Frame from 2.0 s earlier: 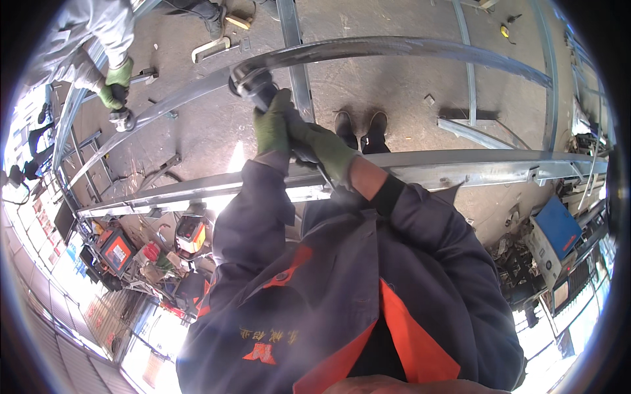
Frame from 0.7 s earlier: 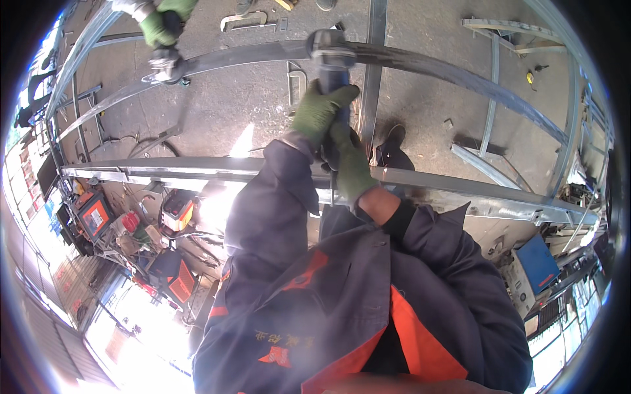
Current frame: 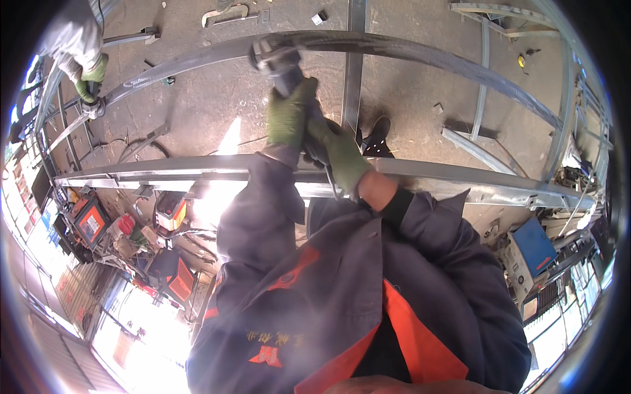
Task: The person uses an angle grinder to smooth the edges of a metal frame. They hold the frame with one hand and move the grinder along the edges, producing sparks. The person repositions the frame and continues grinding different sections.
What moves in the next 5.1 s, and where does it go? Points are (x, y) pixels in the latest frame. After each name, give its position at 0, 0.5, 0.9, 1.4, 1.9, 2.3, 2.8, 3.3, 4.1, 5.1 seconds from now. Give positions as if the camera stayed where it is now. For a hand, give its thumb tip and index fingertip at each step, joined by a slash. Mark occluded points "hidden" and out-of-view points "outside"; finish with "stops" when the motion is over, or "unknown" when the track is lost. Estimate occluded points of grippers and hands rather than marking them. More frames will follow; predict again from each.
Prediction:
angle grinder: (290, 83) (305, 85) (294, 85) (308, 89) (373, 96) (348, 89) (348, 85) (364, 87) (353, 79) (423, 99)
left hand: (320, 83)/(311, 84) (330, 89)/(317, 87) (321, 88)/(312, 88) (331, 96)/(319, 94) (390, 109)/(371, 99) (378, 97)/(363, 96) (371, 87)/(359, 89) (386, 92)/(370, 90) (376, 77)/(363, 77) (434, 115)/(422, 108)
right hand: (316, 123)/(307, 131) (319, 127)/(310, 135) (314, 130)/(305, 139) (320, 129)/(308, 143) (369, 141)/(356, 149) (367, 131)/(351, 140) (365, 130)/(352, 134) (382, 129)/(364, 134) (376, 116)/(363, 123) (415, 143)/(396, 139)

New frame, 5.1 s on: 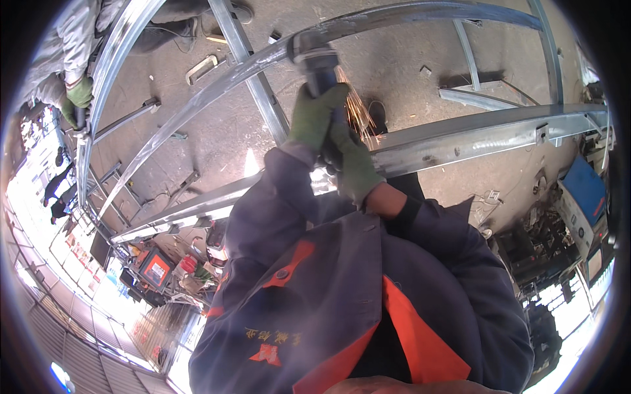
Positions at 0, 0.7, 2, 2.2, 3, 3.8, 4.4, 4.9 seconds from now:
angle grinder: (322, 81) (288, 94) (370, 50) (333, 60) (262, 137) (249, 256) (225, 261) (252, 170)
left hand: (338, 90)/(329, 89) (314, 87)/(307, 91) (386, 55)/(372, 55) (364, 57)/(352, 62) (276, 130)/(279, 126) (269, 287)/(257, 248) (246, 283)/(237, 249) (251, 211)/(245, 189)
right hand: (331, 127)/(322, 130) (318, 123)/(307, 134) (378, 89)/(363, 100) (364, 92)/(351, 107) (297, 172)/(303, 177) (288, 278)/(275, 254) (260, 287)/(241, 264) (270, 215)/(270, 190)

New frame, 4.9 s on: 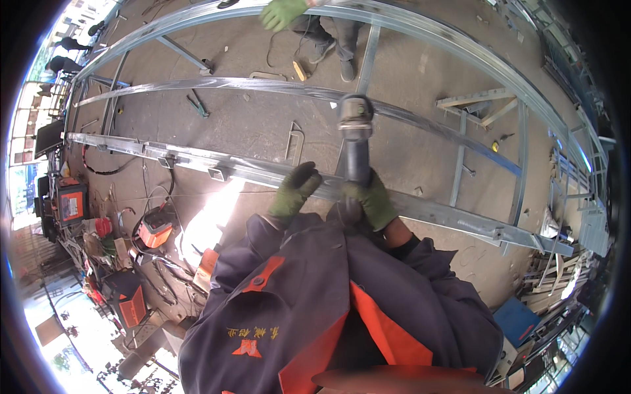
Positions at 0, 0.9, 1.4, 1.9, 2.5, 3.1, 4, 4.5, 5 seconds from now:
angle grinder: (356, 148) (404, 192) (398, 182) (389, 158) (400, 132) (388, 128) (400, 132) (397, 130) (350, 118)
long curved metal strip: (291, 89) (300, 88) (303, 86) (315, 85) stops
left hand: (319, 178)/(314, 164) (316, 101)/(321, 90) (316, 101)/(319, 100) (318, 98)/(316, 97) stops
right hand: (344, 184)/(346, 172) (383, 205)/(386, 206) (375, 197)/(379, 199) (368, 175)/(376, 173) (387, 138)/(393, 141) (373, 139)/(380, 141) (382, 137)/(392, 144) (378, 140)/(388, 141) (335, 131)/(350, 130)

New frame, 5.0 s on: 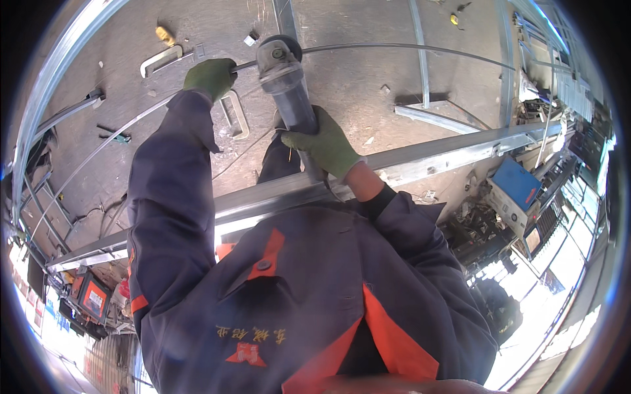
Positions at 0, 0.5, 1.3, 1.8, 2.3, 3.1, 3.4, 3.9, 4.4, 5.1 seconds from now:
angle grinder: (293, 100) (442, 86) (465, 84) (477, 89) (483, 92) (469, 88) (498, 99) (468, 83) (442, 86) (488, 89)
long curved metal strip: (222, 72) (223, 72) (217, 76) (213, 77) (207, 79) (201, 81) (204, 79) (295, 51) (300, 51) (300, 52)
left hand: (233, 74)/(232, 71) (231, 75)/(228, 70) (213, 81)/(213, 72) (209, 81)/(210, 75) (203, 84)/(202, 77) (197, 86)/(198, 80) (202, 87)/(203, 71) (315, 56)/(299, 45) (321, 54)/(309, 51) (311, 53)/(300, 48)
right hand: (285, 138)/(299, 112) (425, 95)/(428, 93) (451, 92)/(452, 89) (464, 94)/(463, 93) (470, 98)/(470, 95) (463, 104)/(461, 95) (490, 102)/(486, 102) (465, 100)/(459, 91) (437, 108)/(433, 95) (479, 99)/(479, 95)

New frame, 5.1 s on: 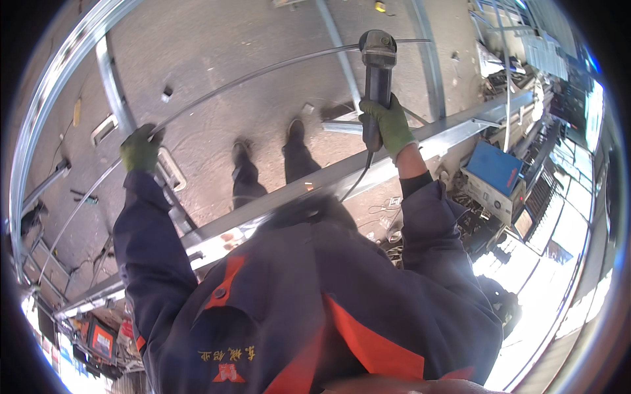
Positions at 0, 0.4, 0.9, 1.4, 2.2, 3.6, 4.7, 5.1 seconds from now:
angle grinder: (378, 84) (429, 75) (401, 79) (385, 83) (417, 74) (412, 80) (421, 72) (421, 72)
long curved metal strip: (153, 132) (151, 134) (151, 134) (151, 134) (147, 136) (143, 136) (137, 139) (136, 139)
left hand: (161, 130)/(153, 127) (155, 136)/(147, 130) (154, 136)/(145, 131) (153, 135)/(145, 131) (151, 137)/(143, 132) (144, 139)/(138, 134) (130, 137)/(131, 136) (130, 138)/(131, 139)
right hand: (362, 102)/(369, 95) (416, 83)/(417, 82) (385, 96)/(387, 90) (373, 105)/(377, 97) (407, 86)/(405, 86) (401, 89)/(399, 86) (419, 75)/(407, 73) (418, 77)/(404, 75)

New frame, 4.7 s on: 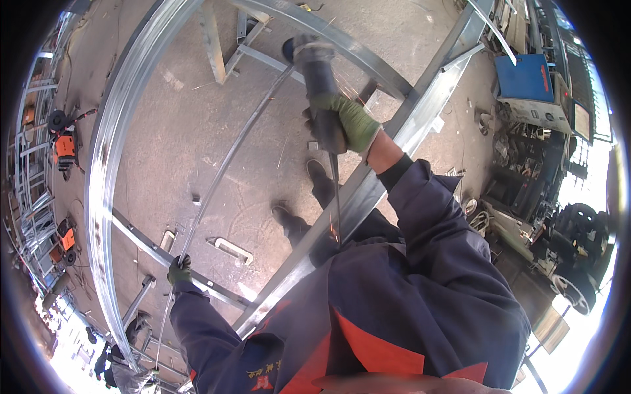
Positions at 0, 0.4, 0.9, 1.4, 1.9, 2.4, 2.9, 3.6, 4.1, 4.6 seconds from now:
angle grinder: (320, 89) (320, 89) (308, 105) (297, 127) (248, 198) (226, 243) (251, 210) (230, 239) (223, 250) (208, 273)
long curved metal strip: (183, 256) (184, 256) (183, 257) (185, 256) (185, 255) (185, 255) (181, 259) (177, 273) stops
left hand: (178, 258)/(179, 256) (178, 258)/(180, 258) (181, 258)/(183, 256) (189, 257)/(183, 256) (189, 253)/(184, 253) (190, 251)/(185, 251) (189, 252)/(173, 246) (182, 271)/(176, 275) stops
right hand: (314, 99)/(311, 101) (315, 102)/(311, 105) (308, 119)/(304, 124) (299, 150)/(291, 147) (254, 223)/(252, 221) (236, 262)/(234, 253) (253, 226)/(252, 212) (235, 261)/(241, 239) (231, 273)/(235, 251) (219, 293)/(219, 269)

